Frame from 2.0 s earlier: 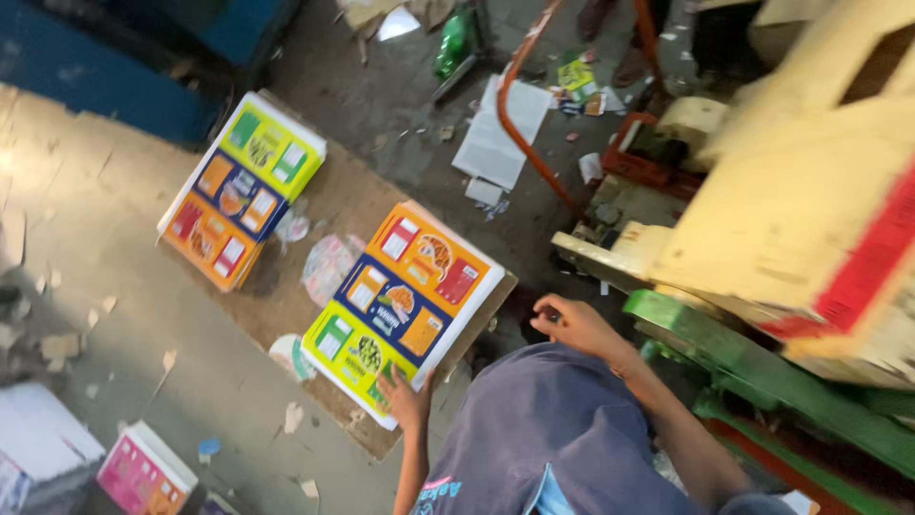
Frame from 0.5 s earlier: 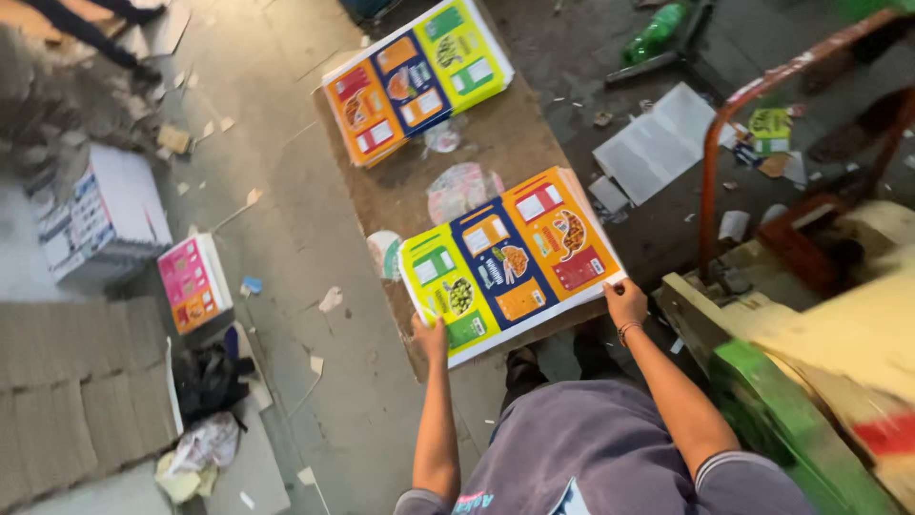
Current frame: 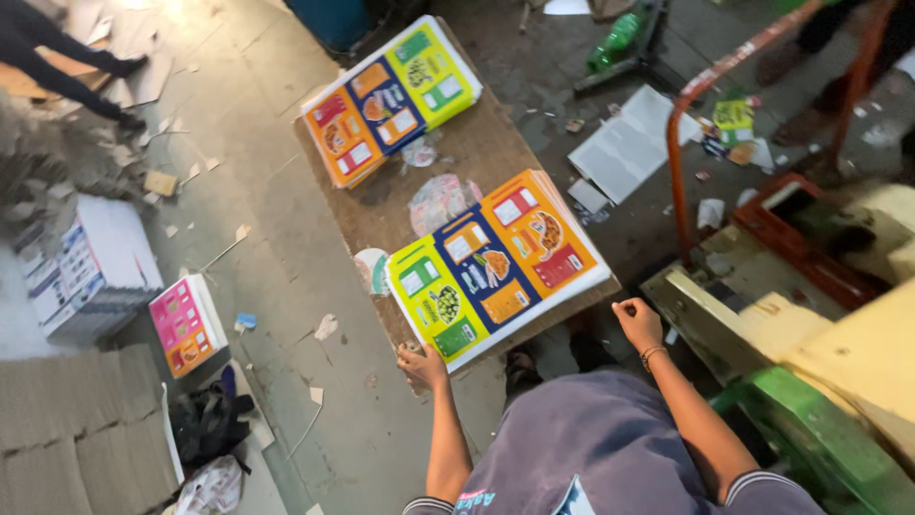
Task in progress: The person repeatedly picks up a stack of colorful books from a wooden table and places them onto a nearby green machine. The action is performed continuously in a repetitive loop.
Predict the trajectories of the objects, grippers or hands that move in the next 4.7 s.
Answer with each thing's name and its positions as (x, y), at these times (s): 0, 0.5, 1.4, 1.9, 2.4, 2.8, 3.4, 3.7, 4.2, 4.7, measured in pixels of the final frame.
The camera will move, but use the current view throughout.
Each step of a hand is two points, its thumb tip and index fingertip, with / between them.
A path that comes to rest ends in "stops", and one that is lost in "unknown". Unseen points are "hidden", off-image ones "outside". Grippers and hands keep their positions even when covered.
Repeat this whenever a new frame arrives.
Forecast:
printed packaging sheet: hidden hidden (630, 245) (525, 228) (467, 250) (484, 263) (532, 260) (532, 260) hidden hidden
printed packaging sheet: hidden hidden hidden hidden hidden hidden outside (655, 221) (499, 272) (487, 256)
left hand: (426, 332)/(393, 334) (480, 308)/(444, 302) (489, 296)/(476, 287) (471, 329)/(471, 326) (442, 349)/(420, 351) (427, 308)/(397, 316) (557, 302)/(535, 278) (540, 285)/(533, 264) (432, 319)/(420, 301) (422, 304)/(375, 290)
right hand: (603, 291)/(614, 295) (670, 341)/(675, 319) (685, 320)/(672, 327) (552, 286)/(549, 276) (525, 295)/(528, 297) (535, 343)/(547, 338) (836, 254)/(875, 254) (645, 339)/(641, 329) (577, 268)/(571, 272) (575, 291)/(600, 264)

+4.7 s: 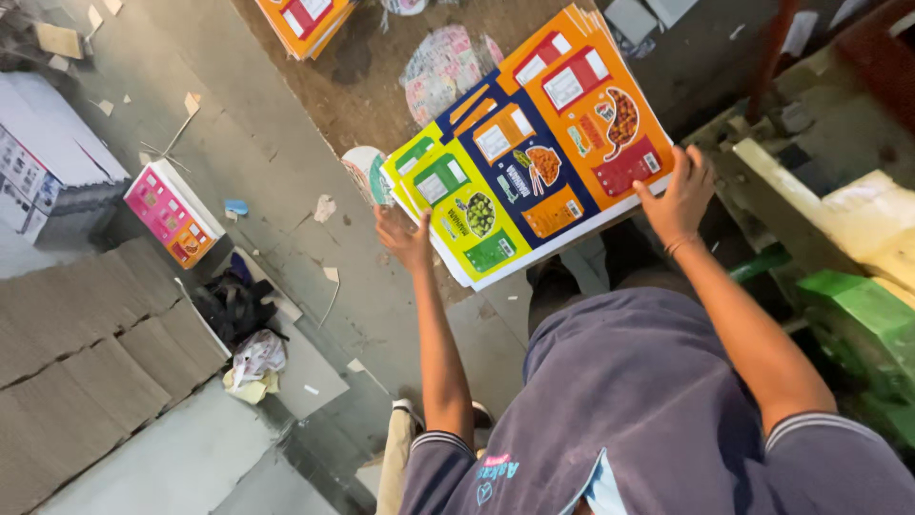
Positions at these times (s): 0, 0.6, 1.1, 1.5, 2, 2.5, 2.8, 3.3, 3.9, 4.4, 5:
printed packaging sheet: (536, 172) (590, 210) (590, 210) (590, 210) hidden hidden hidden hidden hidden hidden hidden
printed packaging sheet: hidden hidden outside (715, 194) (516, 154) (507, 162) (521, 157) (557, 188) (557, 188) hidden hidden
printed packaging sheet: hidden hidden hidden hidden hidden hidden hidden hidden (674, 84) (498, 145) (527, 159)
left hand: (435, 204)/(374, 194) (509, 264)/(484, 229) (689, 190)/(675, 138) (535, 177)/(510, 148) (417, 192)/(388, 175) (466, 277)/(488, 280) (481, 252)/(518, 257) (455, 233)/(485, 231) (536, 165)/(522, 143) (428, 216)/(413, 207) (475, 265)/(503, 260)
right hand: (632, 175)/(672, 139) (750, 230)/(797, 192) (881, 152)/(903, 124) (789, 234)/(766, 232) (659, 145)/(661, 144) (482, 155)/(479, 129) (424, 147)/(424, 111) (727, 217)/(766, 180) (685, 218)/(659, 209) (598, 132)/(609, 121) (441, 178)/(444, 139)

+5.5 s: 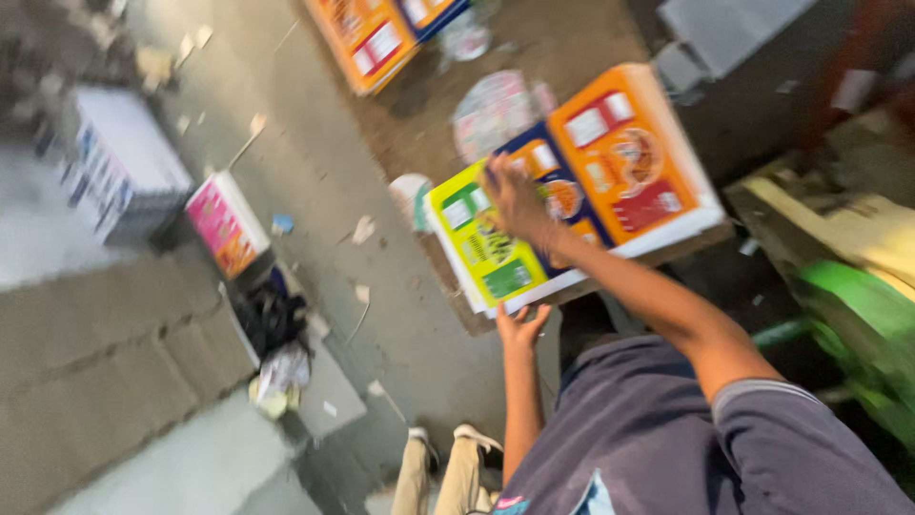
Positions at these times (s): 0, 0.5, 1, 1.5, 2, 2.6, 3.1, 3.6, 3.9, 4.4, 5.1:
printed packaging sheet: hidden outside (625, 241) (563, 199) (574, 194) (615, 241) (615, 241) hidden hidden hidden hidden
printed packaging sheet: hidden hidden hidden hidden hidden outside (853, 162) (574, 216) (569, 203) (572, 204) (582, 200)
left hand: (492, 288)/(529, 292) (654, 249)/(659, 234) (473, 258)/(448, 241) (464, 230)/(429, 226) (613, 120)/(576, 85) (675, 198)/(668, 176) (604, 203)/(572, 167) (460, 218)/(413, 206) (516, 275)/(451, 252) (511, 300)/(473, 274) (671, 249)/(665, 214)
right hand: (473, 219)/(478, 160) outside (739, 242)/(733, 236) (659, 201)/(678, 202) (635, 245)/(627, 245) outside (773, 273)/(778, 247) (678, 184)/(688, 183) (672, 190)/(703, 179) (680, 214)/(693, 188) outside

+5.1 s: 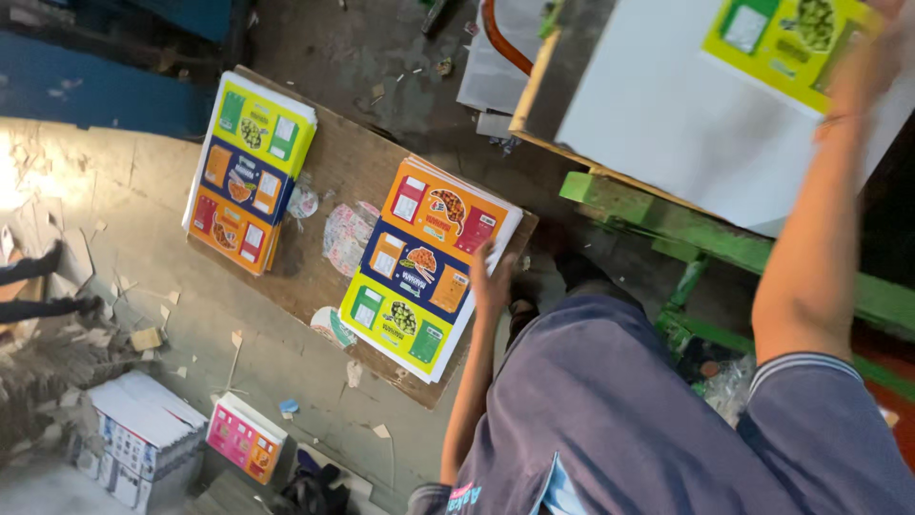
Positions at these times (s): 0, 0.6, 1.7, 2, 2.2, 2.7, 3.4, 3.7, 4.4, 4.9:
printed packaging sheet: (808, 29) (478, 253) (417, 264) (413, 269) (413, 269) (413, 269) hidden hidden hidden hidden
printed packaging sheet: hidden hidden hidden hidden (856, 9) (529, 118) (408, 264) (417, 260) stops
left hand: (514, 254)/(492, 234) (413, 327)/(391, 322) (397, 322)/(370, 344) (436, 315)/(407, 319) (495, 265)/(478, 252) (459, 209)/(451, 209) (377, 323)/(352, 333) (468, 350)/(411, 354) (445, 352)/(395, 354) (526, 204)/(521, 189)
right hand: (742, 45)/(788, 22) (581, 202)/(577, 202) (485, 225)/(487, 178) (539, 258)/(532, 232) (848, 18)/(856, 5) (601, 207)/(604, 191) (492, 195)/(502, 183) (500, 229)/(499, 184) (582, 217)/(593, 173) (584, 151)/(597, 126)

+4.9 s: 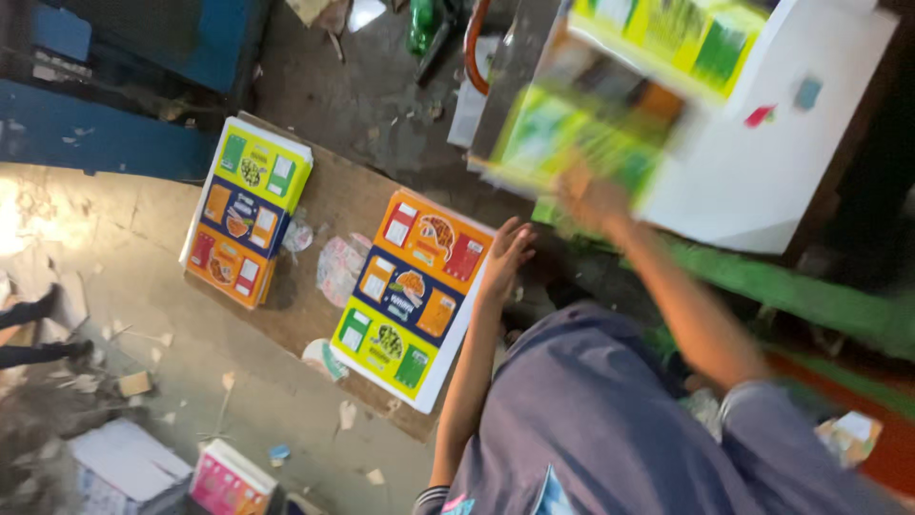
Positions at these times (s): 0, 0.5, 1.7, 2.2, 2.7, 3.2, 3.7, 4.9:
printed packaging sheet: (608, 100) (423, 287) (414, 289) (414, 289) (414, 289) hidden hidden hidden
printed packaging sheet: hidden hidden hidden (808, 35) (441, 229) (411, 294) (412, 288) (407, 299)
left hand: (514, 232)/(510, 218) (379, 371)/(352, 366) (413, 361)/(380, 380) (463, 268)/(449, 261) (403, 325)/(379, 314) (373, 359)/(346, 362) (387, 362)/(363, 370) (474, 247)/(461, 236)
right hand: (567, 180)/(579, 157) (524, 217)/(528, 215) (530, 245)/(529, 232) (696, 66)/(736, 54) (571, 211)/(558, 215) (482, 230)/(482, 218) (487, 234)/(482, 216) (562, 227)/(552, 224)

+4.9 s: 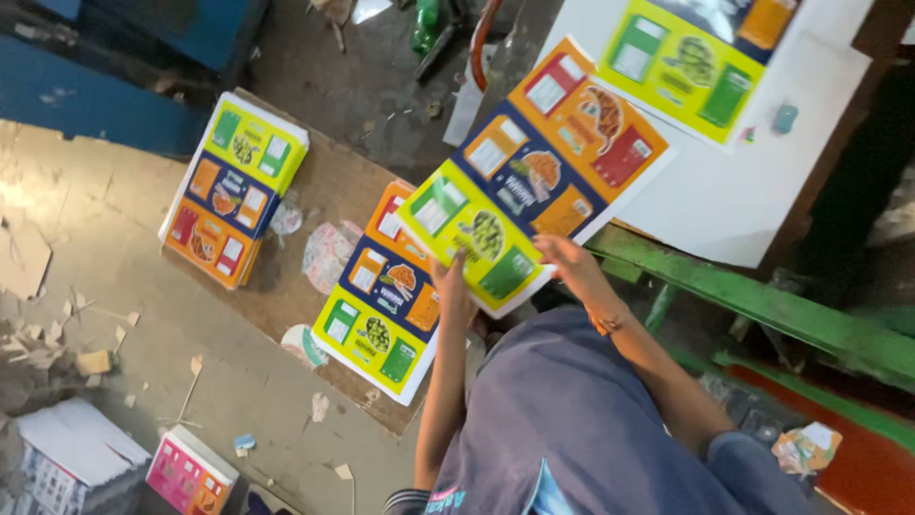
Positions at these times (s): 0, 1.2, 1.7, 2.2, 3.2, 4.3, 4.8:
printed packaging sheet: (536, 179) (394, 282) (399, 284) (399, 284) hidden hidden hidden
printed packaging sheet: hidden hidden hidden (755, 106) (402, 289) stops
left hand: (462, 245)/(450, 234) (361, 340)/(325, 359) (443, 306)/(413, 294) (527, 224)/(507, 200) (359, 374)/(350, 375) (473, 305)/(449, 292) (467, 228)/(453, 215)
right hand: (549, 232)/(539, 229) (475, 233)/(482, 212) (511, 279)/(509, 266) (632, 126)/(682, 102) (476, 227)/(483, 226) (601, 200)/(598, 188) (554, 224)/(534, 215)

